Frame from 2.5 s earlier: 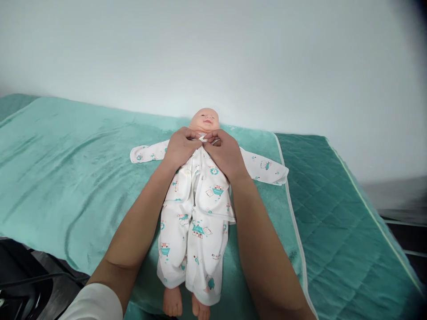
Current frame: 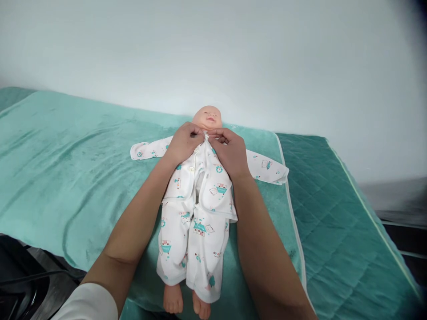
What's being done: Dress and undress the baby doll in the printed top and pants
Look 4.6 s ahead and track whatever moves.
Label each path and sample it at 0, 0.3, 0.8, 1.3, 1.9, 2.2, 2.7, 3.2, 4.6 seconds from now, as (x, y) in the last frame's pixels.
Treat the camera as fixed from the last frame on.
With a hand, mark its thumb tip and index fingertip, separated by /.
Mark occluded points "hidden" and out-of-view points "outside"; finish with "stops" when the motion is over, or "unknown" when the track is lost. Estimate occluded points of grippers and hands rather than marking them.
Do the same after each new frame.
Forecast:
left hand: (201, 136)/(202, 140) (202, 136)/(204, 136) (205, 136)/(205, 137) (205, 137)/(208, 137) (206, 137)/(209, 140) (206, 139)/(212, 138) (201, 138)/(212, 137) (203, 137)/(209, 139) (203, 139)/(204, 142)
right hand: (210, 139)/(208, 135) (212, 138)/(209, 134) (210, 138)/(210, 133) (210, 138)/(212, 135) (211, 137)/(212, 136) (213, 139)/(211, 138) (218, 141)/(213, 139) (218, 141)/(210, 142) (220, 146)/(208, 149)

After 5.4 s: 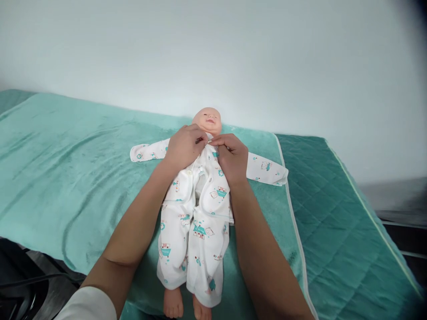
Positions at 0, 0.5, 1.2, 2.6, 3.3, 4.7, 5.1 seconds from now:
left hand: (203, 140)/(207, 146) (203, 140)/(204, 144) (202, 137)/(207, 140) (199, 156)/(200, 157) (203, 159)/(202, 159) (197, 180)/(192, 178) (199, 180)/(192, 179)
right hand: (221, 146)/(211, 148) (220, 147)/(207, 150) (222, 148)/(206, 144) (207, 160)/(207, 160) (201, 166)/(204, 158) (203, 187)/(207, 187) (209, 185)/(210, 193)

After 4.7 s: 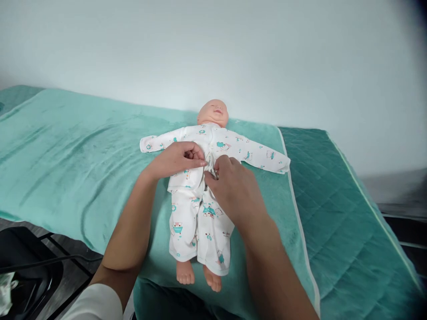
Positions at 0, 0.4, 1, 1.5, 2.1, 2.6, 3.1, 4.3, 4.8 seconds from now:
left hand: (207, 164)/(202, 163) (210, 163)/(203, 163) (221, 159)/(212, 161) (218, 159)/(210, 161) (219, 161)/(208, 161) (218, 167)/(210, 163) (205, 167)/(212, 165) (204, 163)/(212, 158) (203, 164)/(210, 162)
right hand: (212, 172)/(215, 172) (217, 170)/(219, 177) (221, 162)/(224, 167) (217, 160)/(219, 167) (217, 152)/(216, 167) (219, 150)/(217, 163) (215, 153)/(215, 164) (211, 164)/(214, 161) (211, 162)/(212, 160)

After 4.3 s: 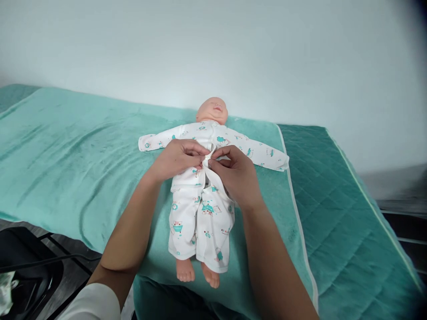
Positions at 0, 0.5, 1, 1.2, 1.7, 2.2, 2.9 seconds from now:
left hand: (202, 161)/(210, 156) (201, 162)/(208, 160) (203, 167)/(206, 168) (200, 167)/(201, 168) (191, 149)/(186, 153) (149, 150)/(149, 135) (181, 233)/(192, 224)
right hand: (209, 162)/(213, 158) (209, 160)/(211, 158) (208, 159)/(211, 159) (209, 159)/(212, 159) (221, 155)/(221, 153) (256, 160)/(262, 149) (224, 230)/(214, 223)

